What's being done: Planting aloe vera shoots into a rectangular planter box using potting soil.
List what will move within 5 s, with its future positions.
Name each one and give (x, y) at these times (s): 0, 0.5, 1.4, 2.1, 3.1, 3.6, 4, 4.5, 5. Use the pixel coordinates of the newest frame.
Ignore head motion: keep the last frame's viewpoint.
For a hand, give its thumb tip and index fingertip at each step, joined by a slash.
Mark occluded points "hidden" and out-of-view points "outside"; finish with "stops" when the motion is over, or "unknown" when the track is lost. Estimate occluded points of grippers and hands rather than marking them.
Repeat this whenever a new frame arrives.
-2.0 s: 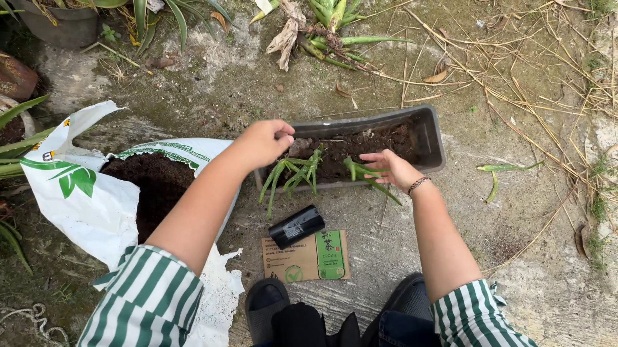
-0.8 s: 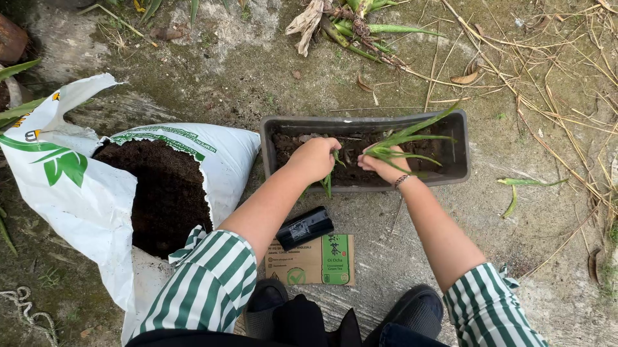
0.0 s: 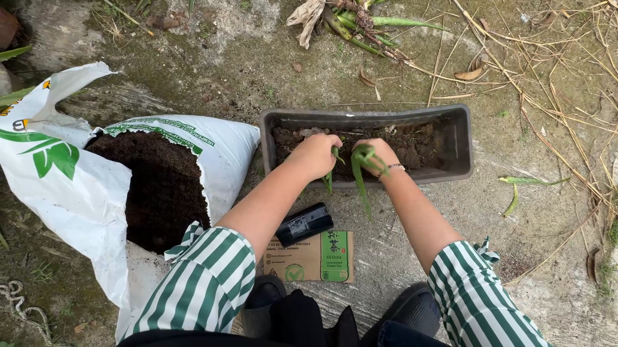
small aloe shoot with thin leaves: (331, 169) (328, 170) (328, 167) (327, 155) stops
small aloe shoot with long leaves: (362, 160) (353, 160) (363, 175) stops
large aloe shoot with root: (363, 8) (363, 8) (363, 8) (363, 8) outside (463, 93) (465, 76) (450, 126) (440, 132)
left hand: (331, 157)/(339, 146) (330, 156)/(338, 145) (324, 152)/(341, 136) (333, 101)/(328, 77) (378, 100)/(378, 97) (442, 90)/(437, 111) (453, 108)/(439, 90) (424, 145)/(427, 126) (408, 159)/(409, 131)
right hand: (356, 156)/(355, 153) (351, 158)/(353, 154) (368, 166)/(357, 150) (372, 85)/(368, 61) (463, 3)/(464, 5) (528, 166)/(528, 157) (470, 168)/(473, 148) (426, 146)/(427, 126) (418, 152)/(414, 139)

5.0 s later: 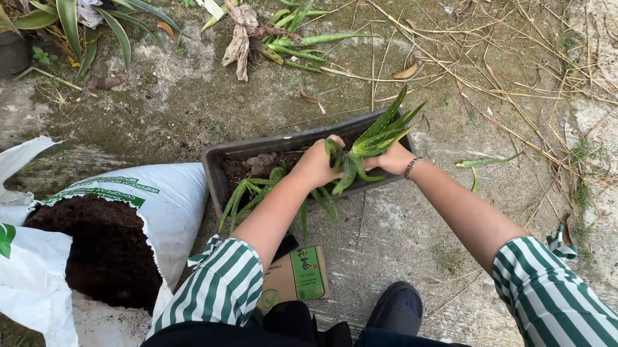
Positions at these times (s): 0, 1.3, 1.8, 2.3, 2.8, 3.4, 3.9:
small aloe shoot with long leaves: (320, 199) hidden (299, 197) (297, 190) (307, 192) (302, 195) (302, 195)
large aloe shoot with root: (365, 145) (353, 176) (350, 174) (350, 180) (342, 168) (340, 176) (342, 184)
left hand: (346, 174)/(342, 148) (336, 191)/(338, 172) (308, 183)/(299, 166) (306, 171)/(300, 162) (307, 175)/(309, 164) (324, 156)/(317, 156) (242, 144)/(243, 130)
right hand: (362, 164)/(357, 152) (360, 174)/(345, 164) (361, 165)/(350, 160) (349, 175)/(339, 172) (349, 163)/(341, 160) (343, 168)/(339, 163) (396, 152)/(414, 132)

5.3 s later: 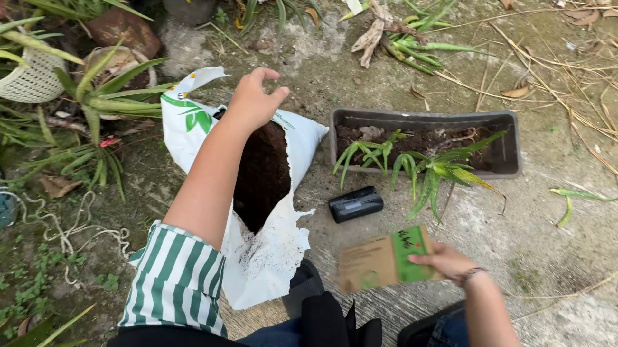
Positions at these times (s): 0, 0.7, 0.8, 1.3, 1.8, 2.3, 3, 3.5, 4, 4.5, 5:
brown and green cardboard piece: (386, 260) (320, 148) (315, 147) (312, 150) (298, 172) (292, 185) (276, 203) (273, 199) (325, 174) (449, 159) (449, 165)
white potting soil bag: (253, 183) (247, 185) (245, 185) (242, 185) (241, 182) (244, 176) (248, 174) (241, 174) (260, 174) stops
left hand: (287, 93)/(275, 78) (238, 173)/(202, 151) (228, 171)/(197, 152) (191, 163)/(183, 167) (186, 166)/(188, 174) (206, 157)/(210, 165) (228, 169)/(230, 178) (214, 173)/(194, 170) (268, 99)/(238, 91) (340, 164)/(321, 157) (339, 177)/(340, 180)
right hand: (411, 258)/(413, 253) (342, 158)/(346, 137) (336, 156)/(337, 136) (327, 158)/(329, 147) (311, 175)/(308, 159) (299, 194)/(300, 188) (280, 213)/(281, 207) (288, 214)/(284, 210) (339, 198)/(334, 193) (456, 192)/(452, 184) (454, 192)/(453, 183)

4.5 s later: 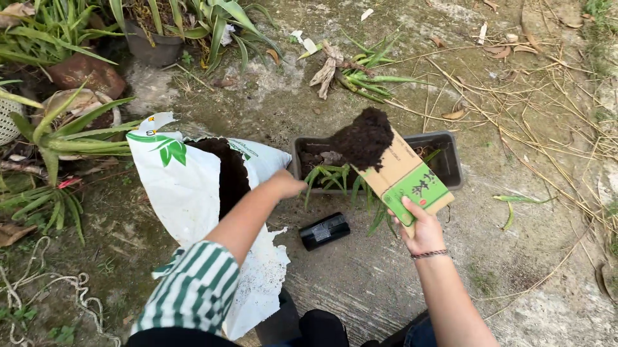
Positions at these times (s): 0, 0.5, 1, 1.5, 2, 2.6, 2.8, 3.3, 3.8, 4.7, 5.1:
brown and green cardboard piece: (396, 172) (396, 177) (374, 173) (346, 154) (325, 171) (261, 131) (261, 126) (240, 160) (250, 206) (231, 229) (236, 222)
white potting soil bag: (212, 198) (212, 198) (212, 198) (212, 198) (191, 187) (182, 197) (177, 195) (176, 199) (163, 196) (179, 196) (188, 196)
left hand: (303, 185)/(285, 179) (305, 198)/(307, 201) (308, 203)/(310, 206) (310, 202)/(314, 205) (222, 191)/(221, 189) (138, 199)/(131, 192) (138, 200)/(130, 197) (136, 198)/(131, 196) (140, 192)/(136, 192) (172, 205)/(163, 213) (157, 198)/(152, 203)
right hand: (404, 200)/(402, 193) (403, 200)/(402, 193) (376, 189)/(380, 182) (351, 161)/(355, 146) (347, 187)/(346, 177) (283, 131)/(275, 116) (286, 124)/(281, 116) (251, 161)/(244, 149) (262, 211)/(260, 203) (242, 237)/(245, 228) (250, 237)/(250, 230)

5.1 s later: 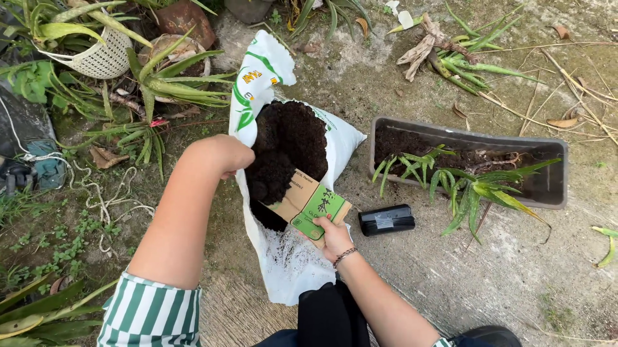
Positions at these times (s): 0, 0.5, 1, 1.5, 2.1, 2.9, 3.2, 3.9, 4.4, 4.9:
brown and green cardboard piece: (304, 202) (343, 190) (464, 179) (550, 207) (526, 178) (355, 168) (326, 155) (334, 181) (319, 198) (318, 195)
white potting soil bag: (288, 175) (298, 181) (304, 168) (304, 168) (304, 168) (294, 186) (283, 182) (277, 180) (276, 174) (287, 171)
left hand: (243, 164)/(236, 168) (251, 148)/(235, 137) (337, 158)/(331, 149) (390, 190)/(387, 175) (384, 187)/(375, 175) (247, 135)/(220, 109) (226, 137)/(202, 127) (228, 143)/(215, 140) (232, 148)/(219, 149) (247, 140)/(223, 126)
right hand: (316, 221)/(315, 213) (359, 214)/(353, 208) (474, 217)/(468, 205) (556, 234)/(554, 224) (553, 184)/(552, 179) (380, 179)/(378, 162) (335, 164)/(327, 142) (342, 189)/(342, 184) (325, 207)/(326, 203) (332, 215)/(328, 210)

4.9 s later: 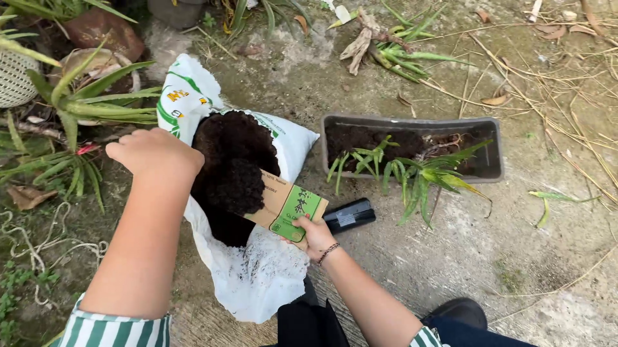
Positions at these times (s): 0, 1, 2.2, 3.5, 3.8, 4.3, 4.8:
small aloe shoot with thin leaves: (363, 159) (363, 159) (358, 165) (373, 150) stops
brown and green cardboard piece: (278, 204) (515, 160) (482, 188) (431, 143) (430, 144) (431, 160) (394, 180)
white potting soil bag: (237, 188) (247, 178) stops
left hand: (188, 161)/(159, 149) (355, 193)/(347, 189) (361, 197)/(376, 187) (362, 157)/(369, 155) (365, 156)/(370, 155) (369, 156)/(372, 156) (364, 148)/(369, 146)
right hand: (295, 222)/(290, 218) (523, 197)/(519, 189) (491, 216)/(488, 209) (450, 144)/(445, 138) (444, 149)/(443, 141) (437, 165)/(432, 155) (401, 189)/(399, 175)

